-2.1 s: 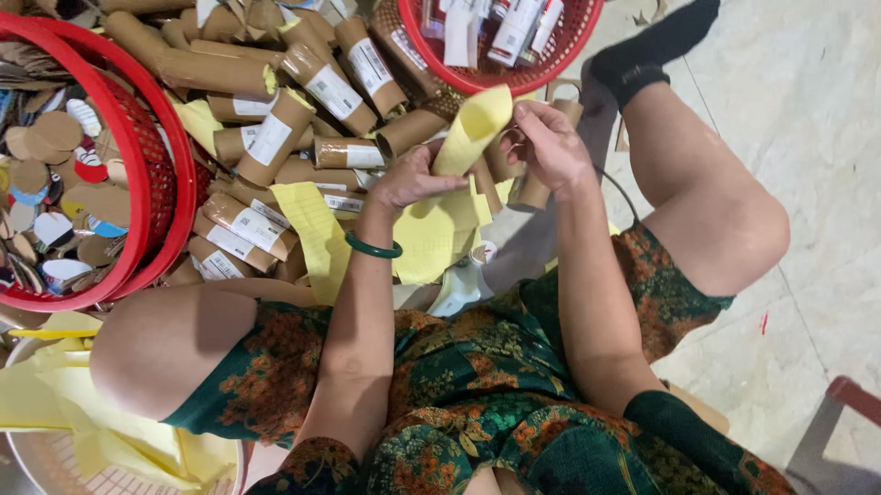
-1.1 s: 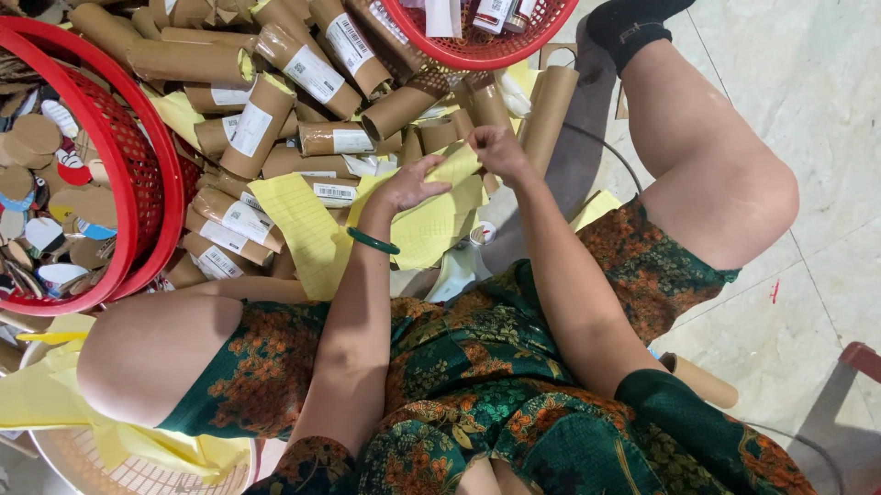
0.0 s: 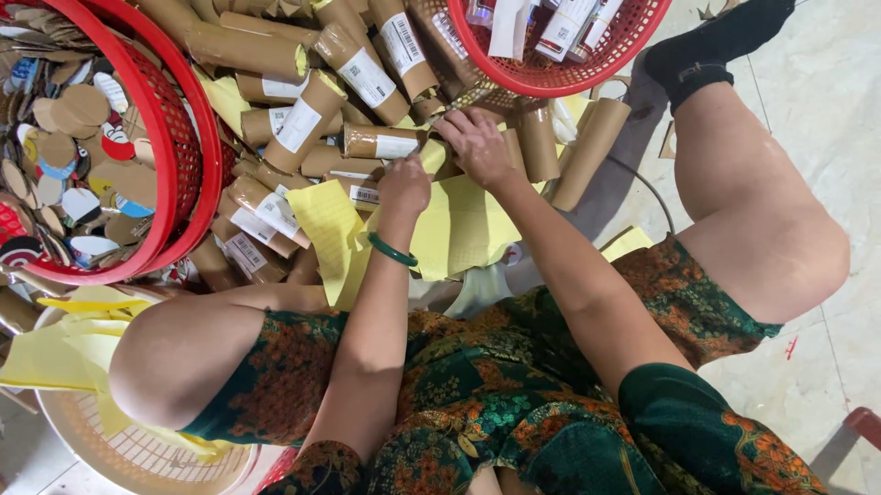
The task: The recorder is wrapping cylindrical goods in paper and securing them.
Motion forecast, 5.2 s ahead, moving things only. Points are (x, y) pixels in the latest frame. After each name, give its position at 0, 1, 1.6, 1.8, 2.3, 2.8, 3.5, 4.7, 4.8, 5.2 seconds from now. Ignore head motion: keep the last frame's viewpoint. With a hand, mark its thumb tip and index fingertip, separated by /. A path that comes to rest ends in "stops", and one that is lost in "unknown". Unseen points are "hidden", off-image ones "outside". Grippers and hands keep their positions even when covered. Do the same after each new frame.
yellow paper-wrapped roll: (431, 157) (474, 110) (496, 116) (497, 118) (491, 128) (497, 119) hidden hidden hidden hidden
brown cardboard tube: (452, 142) (474, 140) (489, 142) (487, 136) (481, 148) (489, 140) (461, 186) (442, 239) stops
white shipping label: (509, 28) (509, 28) (509, 28) (509, 28) (509, 28) (509, 28) (501, 35) (470, 91) (470, 93) (495, 144)
left hand: (432, 176)/(417, 163) (465, 115)/(469, 104) (492, 136)/(484, 99) (486, 140)/(481, 107) (491, 123)/(484, 102) (487, 118)/(489, 99) (495, 181)/(466, 142) (476, 97)/(475, 85) (476, 98)/(477, 86) (491, 116)/(456, 82)
right hand: (454, 148)/(437, 121) (466, 152)/(486, 100) (515, 120)/(520, 112) (514, 122)/(512, 113) (503, 148)/(502, 133) (501, 155)/(503, 121) (502, 62)/(499, 55) (505, 128)/(505, 129) (505, 129)/(503, 131) (518, 124)/(517, 128)

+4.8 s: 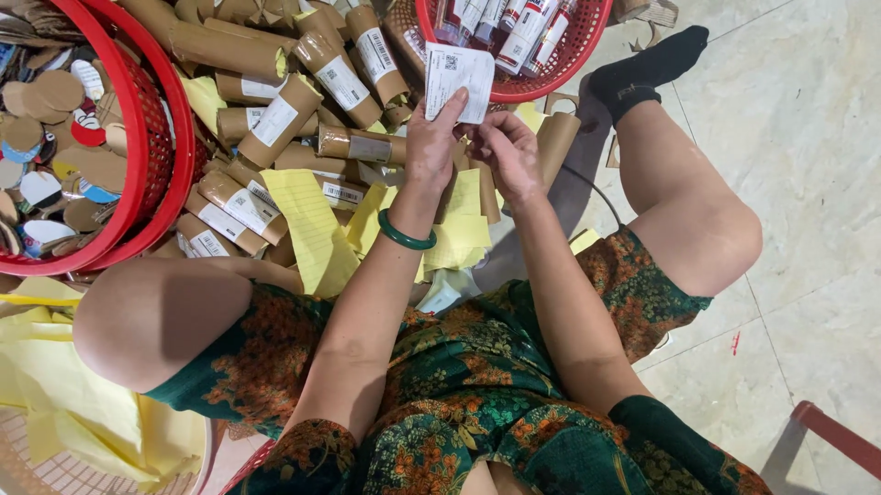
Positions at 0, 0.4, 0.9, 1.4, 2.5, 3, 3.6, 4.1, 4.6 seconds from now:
brown cardboard tube: (447, 193) (447, 193) (447, 193) (447, 193) (444, 134) (446, 130) (455, 128) (483, 133) (499, 124)
white shipping label: (458, 84) (479, 132) (492, 117) (414, 92) (481, 126) (471, 127) (468, 128) (485, 134) (497, 128)
left hand: (460, 94)/(460, 85) (477, 105)/(448, 70) (482, 124)/(480, 122) (371, 92)/(374, 87) (439, 145)/(452, 130) (435, 126)/(447, 117) (442, 129)/(453, 124) (450, 127)/(475, 133) (499, 170)/(488, 151)
right hand: (485, 125)/(484, 126) (498, 120)/(497, 124) (492, 127)/(495, 127) (535, 132)/(542, 133) (500, 124)/(502, 121) (488, 126)/(490, 120) (477, 130)/(484, 122) (488, 127)/(490, 103) (523, 111)/(514, 104)

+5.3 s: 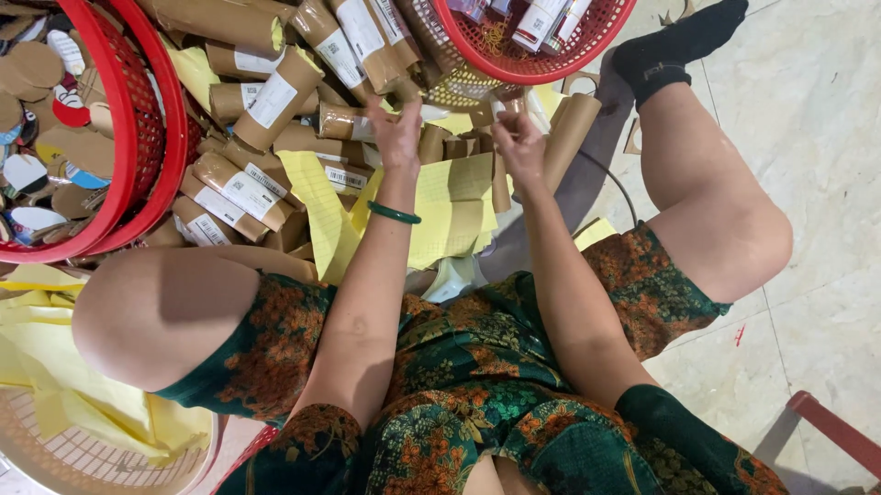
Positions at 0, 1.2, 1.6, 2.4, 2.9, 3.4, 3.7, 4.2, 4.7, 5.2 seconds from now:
red and white printed cylinder: (538, 21) (565, 2) (563, 10) (475, 101) (429, 80) (482, 111) (473, 114) (449, 110) (439, 127) (437, 168)
white shipping label: hidden hidden hidden (479, 117) (440, 95) (491, 129) (487, 131) (550, 46) (534, 41) (519, 36)
yellow lined paper sheet: (450, 209) (450, 209) (450, 209) (450, 209) (450, 209) (450, 209) (450, 209) (450, 209) (450, 197) (465, 118)
left hand: (420, 98)/(379, 87) (470, 114)/(464, 105) (481, 117)/(477, 107) (462, 83)/(484, 89) (413, 65)/(428, 59) (481, 93)/(495, 98) (486, 112)/(488, 102) (459, 91)/(460, 98) (449, 120)/(448, 122) (455, 168)/(439, 162)
right hand: (495, 124)/(497, 116) (542, 47)/(552, 8) (556, 24)/(567, 21) (481, 117)/(491, 105) (513, 91)/(525, 89) (494, 101)/(502, 92) (501, 110)/(503, 100) (556, 65)/(557, 55) (491, 164)/(497, 153) (521, 118)/(526, 107)

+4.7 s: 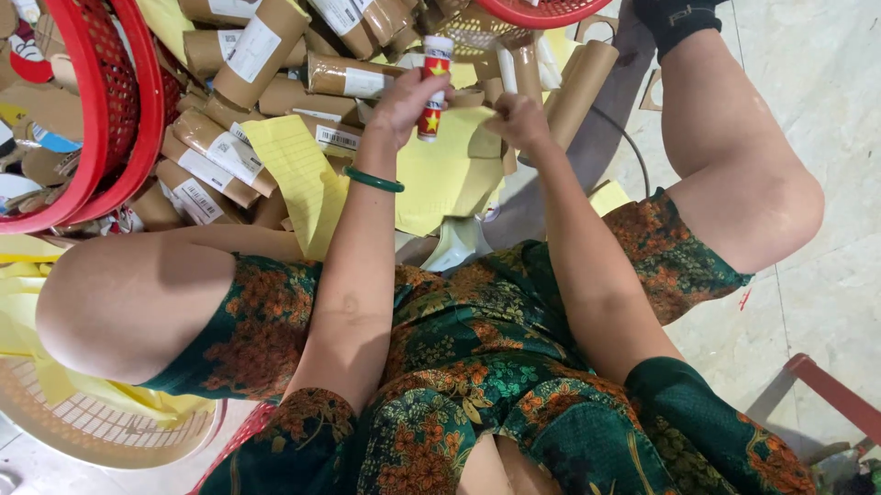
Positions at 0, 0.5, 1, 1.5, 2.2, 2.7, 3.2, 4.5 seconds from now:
red and white printed cylinder: (434, 88) (433, 133) (465, 117) (469, 142) hidden hidden hidden hidden
yellow lined paper sheet: (449, 162) (464, 76) (436, 88) (449, 92) (467, 84) (464, 86) (467, 77) (468, 69)
left hand: (446, 78)/(445, 81) (453, 132)/(436, 124) (474, 123)/(448, 89) (465, 91)/(478, 108) (463, 105)/(462, 103) (468, 98)/(460, 96) (438, 53)/(425, 44) (461, 76)/(450, 45)
right hand: (492, 126)/(499, 114) (526, 74)/(531, 62) (503, 133)/(508, 126) (488, 117)/(480, 112) (477, 107)/(472, 92) (476, 104)/(468, 91) (483, 114)/(474, 75) (504, 56)/(494, 48)

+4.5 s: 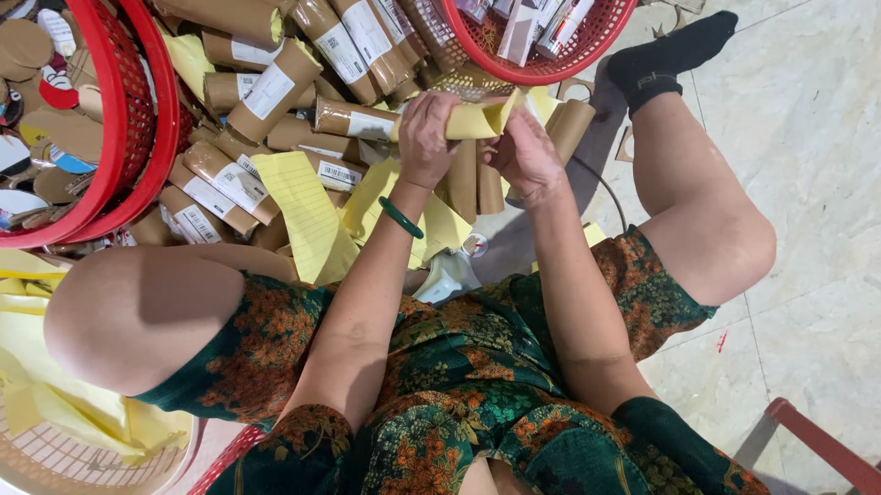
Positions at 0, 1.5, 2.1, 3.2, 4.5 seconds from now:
yellow lined paper sheet: (472, 120) (429, 120) (447, 113) (461, 137) (461, 158)
brown cardboard tube: (463, 180) (462, 180) (472, 133) (479, 155) (460, 160)
left hand: (462, 125)/(455, 99) (443, 144)/(416, 120) (452, 141)/(428, 104) (472, 160)/(474, 115) (419, 123)/(442, 128)
right hand: (502, 110)/(494, 103) (454, 176)/(469, 143) (465, 149)/(477, 102) (463, 158)/(475, 107) (454, 162)/(461, 143)

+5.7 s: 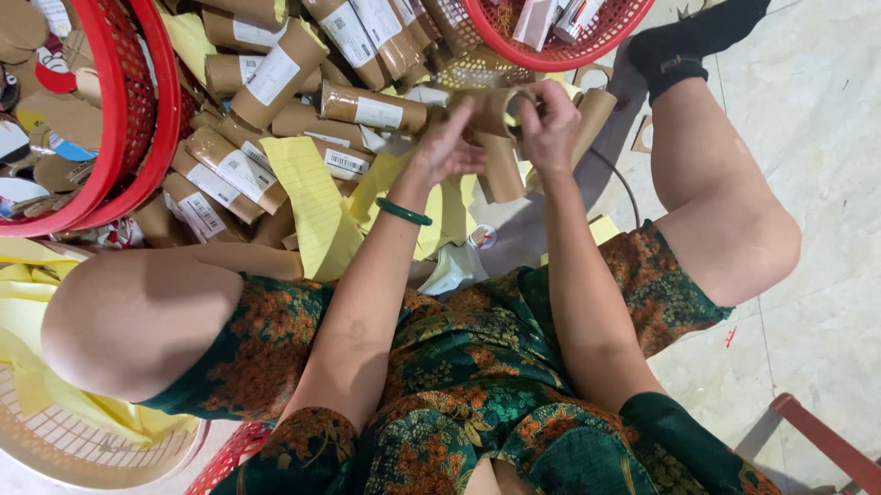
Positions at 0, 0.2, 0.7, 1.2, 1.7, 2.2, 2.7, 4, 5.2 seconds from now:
white shipping label: (534, 23) (534, 23) (534, 23) (534, 23) (534, 23) (534, 23) (534, 23) (520, 87) (511, 87)
brown cardboard tube: (490, 111) (482, 88) (429, 34) (444, 11) outside outside outside hidden hidden
red plastic basket of cylinders: (556, 19) (556, 19) (556, 19) (569, 11) outside outside outside (580, 13) (580, 13)
left hand: (464, 96)/(462, 116) (491, 104)/(506, 112) (466, 93)/(453, 75) (444, 78)/(426, 62) (435, 24)/(433, 29) outside outside (509, 119)/(503, 115) (499, 84)/(468, 62)
right hand: (522, 100)/(526, 94) (524, 105)/(525, 94) (509, 107)/(508, 92) (542, 77)/(538, 70) (548, 55)/(547, 42) (543, 18)/(540, 1) (493, 20)/outside (546, 96)/(539, 92) (524, 112)/(523, 112)

